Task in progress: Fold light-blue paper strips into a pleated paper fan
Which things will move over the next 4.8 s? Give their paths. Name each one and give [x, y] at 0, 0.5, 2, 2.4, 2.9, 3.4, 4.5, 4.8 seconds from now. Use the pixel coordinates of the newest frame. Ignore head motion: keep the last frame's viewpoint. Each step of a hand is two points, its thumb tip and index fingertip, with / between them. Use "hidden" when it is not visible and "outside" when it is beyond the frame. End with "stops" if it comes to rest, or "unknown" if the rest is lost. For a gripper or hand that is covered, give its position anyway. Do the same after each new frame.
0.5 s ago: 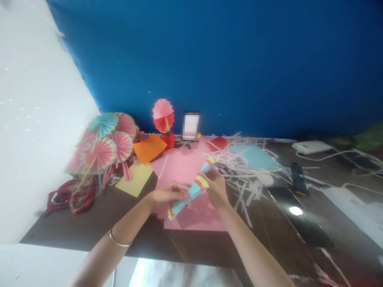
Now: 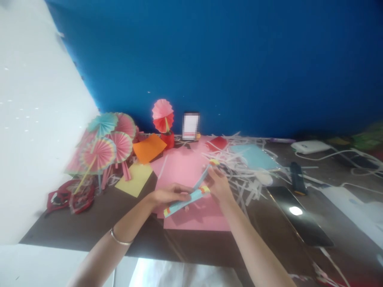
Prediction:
light-blue pleated paper with red and yellow edges: [187, 201] [179, 182] [187, 194] [186, 194] [186, 194] [187, 194] [186, 185] [183, 178]
light-blue pleated paper with red and yellow edges: [204, 176] [212, 186] [197, 195] [196, 195] [196, 196] [196, 195] [195, 186] [193, 178]
left hand: [190, 197]/[199, 192] [181, 176]/[185, 176] [189, 185]/[195, 181] [189, 184]/[195, 181] [190, 185]/[195, 181] [190, 186]/[196, 181] [185, 179]/[189, 175] [181, 174]/[182, 170]
right hand: [207, 167]/[208, 168] [214, 165]/[214, 168] [197, 177]/[197, 172] [199, 176]/[198, 170] [198, 177]/[196, 171] [198, 176]/[193, 169] [196, 173]/[196, 171] [195, 174]/[190, 170]

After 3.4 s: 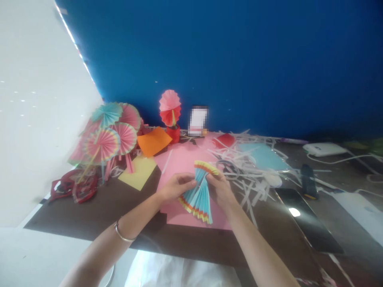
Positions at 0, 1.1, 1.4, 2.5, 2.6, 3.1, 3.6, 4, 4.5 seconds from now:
light-blue pleated paper with red and yellow edges: [193, 191] [192, 181] [189, 174] [188, 173] [188, 173] [189, 172] [191, 171] [193, 174] [195, 184]
light-blue pleated paper with red and yellow edges: [203, 193] [202, 183] [201, 175] [198, 173] [198, 173] [199, 173] [200, 172] [197, 173] [198, 183]
left hand: [197, 183]/[203, 178] [192, 175]/[196, 172] [187, 170]/[188, 166] [186, 169]/[186, 165] [187, 170]/[186, 165] [189, 175]/[186, 166] [193, 176]/[194, 169] [198, 179]/[201, 175] [201, 186]/[203, 187]
right hand: [206, 174]/[201, 165] [204, 170]/[204, 167] [202, 170]/[197, 166] [190, 181]/[191, 175] [189, 181]/[191, 174] [190, 180]/[192, 173] [195, 173]/[199, 159] [197, 179]/[198, 164] [201, 174]/[201, 167]

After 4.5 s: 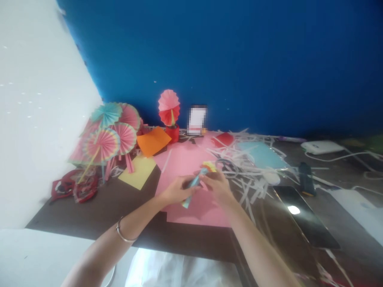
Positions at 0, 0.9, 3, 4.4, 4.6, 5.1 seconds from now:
light-blue pleated paper with red and yellow edges: [194, 183] [197, 173] [194, 158] stops
light-blue pleated paper with red and yellow edges: [197, 182] [200, 172] [205, 167] stops
left hand: [200, 185]/[202, 185] [195, 181]/[194, 183] [186, 168]/[184, 168] [187, 171]/[181, 162] [187, 170]/[182, 163] [187, 170]/[182, 166]

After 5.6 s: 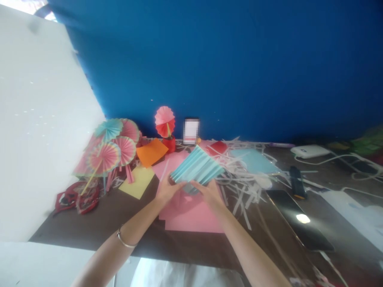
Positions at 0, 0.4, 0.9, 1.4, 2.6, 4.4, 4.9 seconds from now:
light-blue pleated paper with red and yellow edges: [191, 165] [193, 168] [189, 178] [189, 177] [182, 176] [184, 183] [184, 180]
light-blue pleated paper with red and yellow edges: [203, 172] [196, 179] [190, 189] [190, 187] [199, 175] [194, 184] [193, 180]
left hand: [186, 181]/[180, 171] [183, 179]/[169, 159] [185, 184]/[186, 178] [182, 181]/[184, 178] [184, 180]/[182, 177] unknown
right hand: [192, 181]/[194, 172] [206, 173]/[221, 162] [194, 181]/[192, 182] [196, 181]/[193, 181] [192, 181]/[193, 177] [186, 187]/[185, 181] unknown

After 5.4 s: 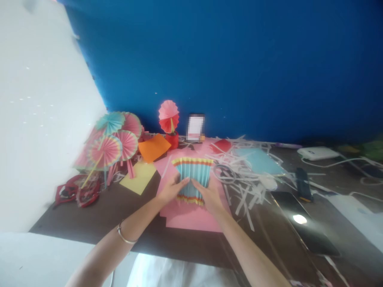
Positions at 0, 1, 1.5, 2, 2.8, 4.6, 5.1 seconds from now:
light-blue pleated paper with red and yellow edges: [187, 178] [186, 179] [185, 179] [185, 179] [182, 172] [191, 185] [190, 187]
light-blue pleated paper with red and yellow edges: [200, 179] [199, 180] [199, 180] [198, 181] [205, 174] [198, 187] [196, 190]
left hand: [189, 177]/[192, 175] [188, 176]/[189, 179] [188, 176]/[186, 183] [188, 177]/[188, 180] [177, 167]/[178, 166] [197, 192]/[194, 178] [192, 196]/[199, 188]
right hand: [193, 178]/[196, 172] [190, 182]/[191, 174] [190, 181]/[191, 173] [191, 182]/[191, 176] [205, 171]/[205, 169] [196, 177]/[192, 174] [199, 187]/[192, 172]

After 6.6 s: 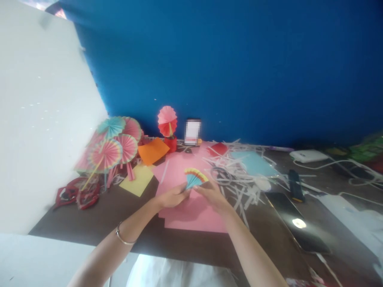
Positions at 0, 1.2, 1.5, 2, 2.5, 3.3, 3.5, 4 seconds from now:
light-blue pleated paper with red and yellow edges: [191, 182] [183, 174] [180, 174] [181, 186] [180, 189] [179, 190] [181, 190] [183, 183]
light-blue pleated paper with red and yellow edges: [195, 183] [184, 175] [182, 175] [183, 187] [181, 190] [179, 193] [182, 192] [184, 186]
left hand: [192, 189]/[196, 187] [178, 169]/[180, 175] [181, 173]/[178, 179] [184, 181]/[186, 181] [182, 177]/[181, 178] [180, 175]/[180, 176] [181, 175]/[181, 173] [181, 175]/[181, 172]
right hand: [193, 185]/[192, 173] [189, 195]/[183, 187] [185, 201]/[175, 196] [189, 192]/[178, 184] [188, 193]/[176, 188] [183, 197]/[178, 193] [185, 194]/[184, 194] [188, 188]/[184, 188]

